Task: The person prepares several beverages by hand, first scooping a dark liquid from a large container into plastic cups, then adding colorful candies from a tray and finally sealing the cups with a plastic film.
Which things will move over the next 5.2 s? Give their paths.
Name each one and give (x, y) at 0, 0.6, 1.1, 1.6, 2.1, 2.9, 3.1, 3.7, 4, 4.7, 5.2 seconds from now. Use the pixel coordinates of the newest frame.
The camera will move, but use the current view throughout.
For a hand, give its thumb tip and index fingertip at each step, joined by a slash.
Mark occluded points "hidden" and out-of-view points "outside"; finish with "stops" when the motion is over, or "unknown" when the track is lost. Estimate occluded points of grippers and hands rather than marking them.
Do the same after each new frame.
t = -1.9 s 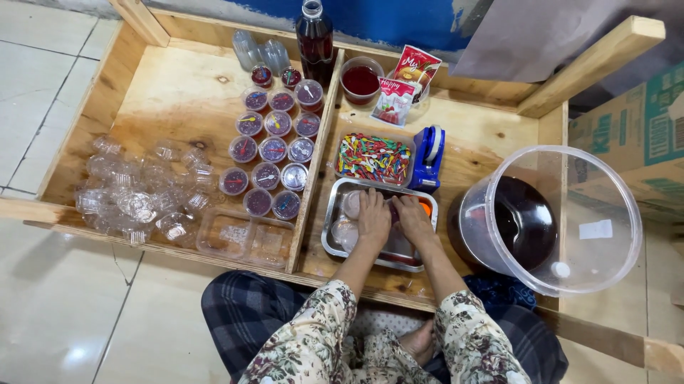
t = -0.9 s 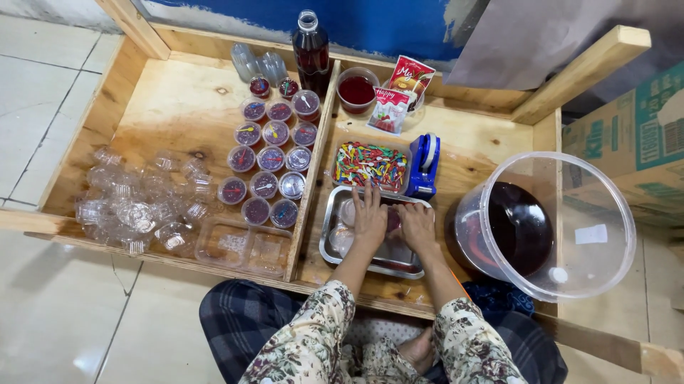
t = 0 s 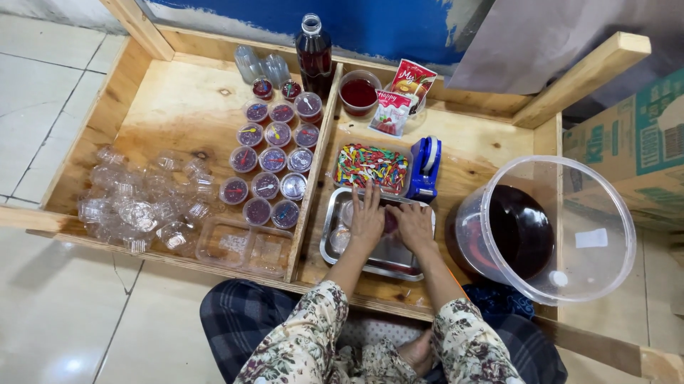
right hand: (392, 236)/(389, 209) (387, 228)/(401, 217) (385, 230)/(389, 209) (390, 224)/(393, 211) (385, 230)/(393, 206) (393, 227)/(393, 209) (391, 223)/(392, 215) (382, 175)/(383, 174) (383, 173)/(387, 174) (389, 208)/(389, 204) (394, 222)/(398, 219)

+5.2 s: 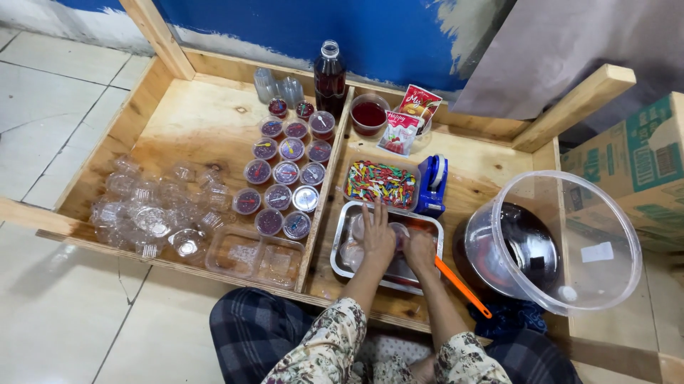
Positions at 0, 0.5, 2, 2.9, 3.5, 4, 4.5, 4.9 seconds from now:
lidded plastic cup of dark red drink: (398, 237) (400, 248) (317, 183) (289, 123) stops
left hand: (392, 231)/(388, 222) (389, 245)/(386, 229) (313, 187)/(304, 181) (287, 129)/(282, 121) (290, 132)/(284, 126) (315, 159)/(312, 146) (348, 227)/(347, 213) (349, 236)/(350, 223)
right hand: (400, 235)/(404, 233) (407, 241)/(408, 240) (334, 193)/(331, 175) (313, 144)/(301, 123) (303, 142)/(300, 119) (361, 167)/(355, 148) (352, 226)/(354, 205) (369, 214)/(375, 192)

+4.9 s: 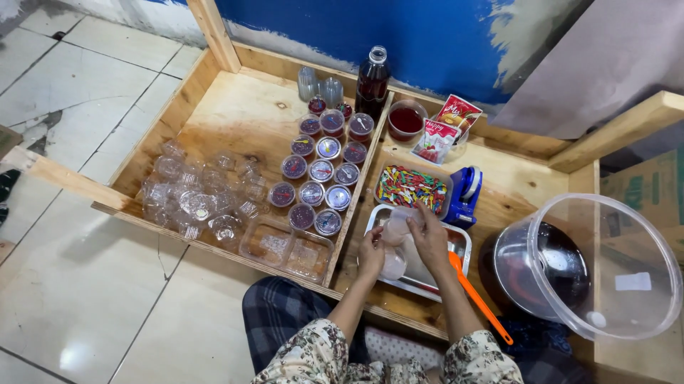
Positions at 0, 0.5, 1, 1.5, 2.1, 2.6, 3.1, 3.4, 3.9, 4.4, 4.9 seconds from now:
orange plastic ladle: (470, 290) (470, 290) (470, 290) (468, 293) (470, 275) (613, 264) (537, 265) (547, 248) (544, 276) (550, 261) (536, 256)
clear open plastic cup: (402, 219) (434, 234) (397, 232) (395, 229) (440, 226) (456, 229) (473, 245) (467, 244) (481, 248) (478, 247) (475, 249)
stack of clear plastic cups: (393, 233) (394, 230) (378, 223) (384, 227) (400, 233) stops
left hand: (381, 240)/(382, 226) (429, 233)/(426, 230) (366, 223)/(372, 223) (373, 220)/(372, 222) (441, 224)/(434, 225) (461, 229)/(452, 225) (487, 261)/(458, 223) (480, 262)/(455, 229) (494, 269)/(471, 231) (490, 267)/(467, 230) (487, 268)/(465, 232)
right hand: (406, 220)/(415, 199) (447, 231)/(455, 215) (420, 218)/(431, 204) (438, 246)/(443, 233) (483, 300)/(485, 289) (615, 318)/(620, 302) (541, 266)/(542, 264) (558, 249)/(556, 248) (555, 271)/(548, 271) (565, 259)/(558, 258) (549, 256)/(539, 253)

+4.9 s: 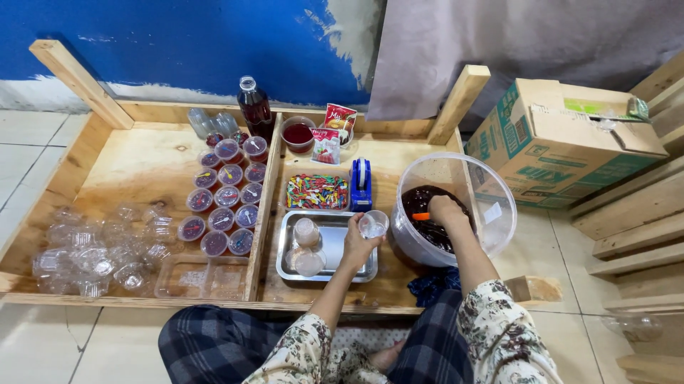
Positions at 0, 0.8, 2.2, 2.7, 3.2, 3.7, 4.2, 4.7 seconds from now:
orange plastic ladle: (423, 217) (423, 223) hidden (421, 212) (438, 231) (431, 227) (424, 222) (440, 222)
right hand: (435, 214)/(430, 215) (430, 215)/(431, 216) (460, 210)/(457, 214) (432, 208)/(430, 208) (445, 222)/(441, 225) (454, 206)/(453, 208) (434, 212)/(430, 215) (447, 216)/(445, 217)

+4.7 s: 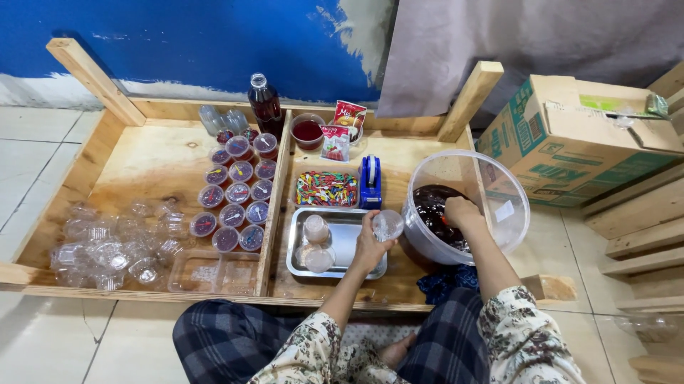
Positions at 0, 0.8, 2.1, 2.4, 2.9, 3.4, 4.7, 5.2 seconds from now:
orange plastic ladle: (446, 219) (455, 205) (469, 205) (458, 207) (423, 215) (459, 210) (450, 209) (419, 215)
clear open plastic cup: (387, 225) (391, 225) (397, 214) (398, 208) (393, 209) (393, 213) stops
left hand: (398, 242)/(380, 211) (403, 241)/(384, 209) (409, 229)/(385, 201) (409, 223)/(388, 196) (407, 223)/(386, 195) (407, 225)/(385, 198) (406, 229)/(386, 201) (403, 229)/(382, 202)
right hand: (452, 213)/(451, 214) (462, 205)/(462, 201) (513, 207)/(516, 196) (506, 210)/(507, 198) (448, 238)/(447, 231) (485, 215)/(488, 215) (496, 208)/(492, 208) (452, 236)/(451, 229)

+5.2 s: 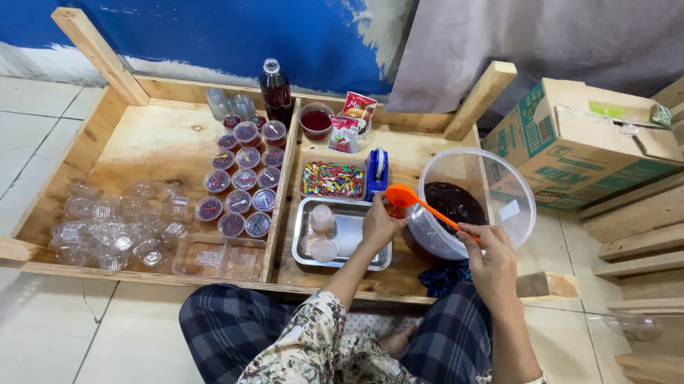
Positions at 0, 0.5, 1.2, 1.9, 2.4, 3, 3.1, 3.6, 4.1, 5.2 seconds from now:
orange plastic ladle: (427, 209) (479, 201) (465, 223) (460, 215) (428, 213) (413, 215) (411, 218) (416, 212) (381, 228) (380, 239)
clear open plastic cup: (394, 208) (395, 211) (395, 211) (395, 209) (392, 209) (388, 210) (389, 210) (380, 217) (357, 233) (359, 229)
left hand: (407, 223)/(387, 195) (408, 224)/(389, 196) (407, 226)/(388, 198) (411, 221)/(390, 196) (403, 224)/(384, 194) (400, 223)/(379, 198) (400, 223)/(379, 198) (391, 229)/(371, 205) (367, 244)/(348, 220) (361, 244)/(349, 217)
right hand: (459, 231)/(459, 224) (514, 212)/(511, 217) (494, 219)/(488, 221) (513, 218)/(505, 216) (464, 228)/(464, 222) (442, 254)/(443, 243) (440, 256)/(441, 247) (441, 249)/(442, 240) (395, 253)/(396, 247) (390, 267)/(387, 257)

